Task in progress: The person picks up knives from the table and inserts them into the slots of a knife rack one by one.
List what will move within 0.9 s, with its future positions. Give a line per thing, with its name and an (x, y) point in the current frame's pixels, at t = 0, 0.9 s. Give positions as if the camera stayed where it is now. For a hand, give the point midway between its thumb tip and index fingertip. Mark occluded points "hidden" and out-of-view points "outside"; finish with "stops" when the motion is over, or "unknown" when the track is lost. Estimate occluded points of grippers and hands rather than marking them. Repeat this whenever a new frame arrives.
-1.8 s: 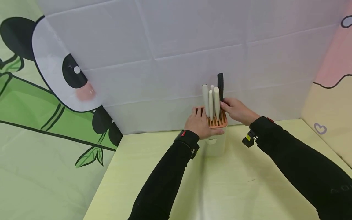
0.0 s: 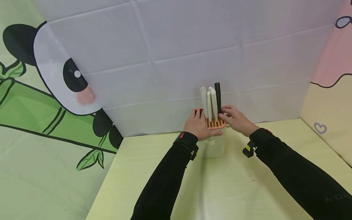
right hand: (213, 113) (233, 112)

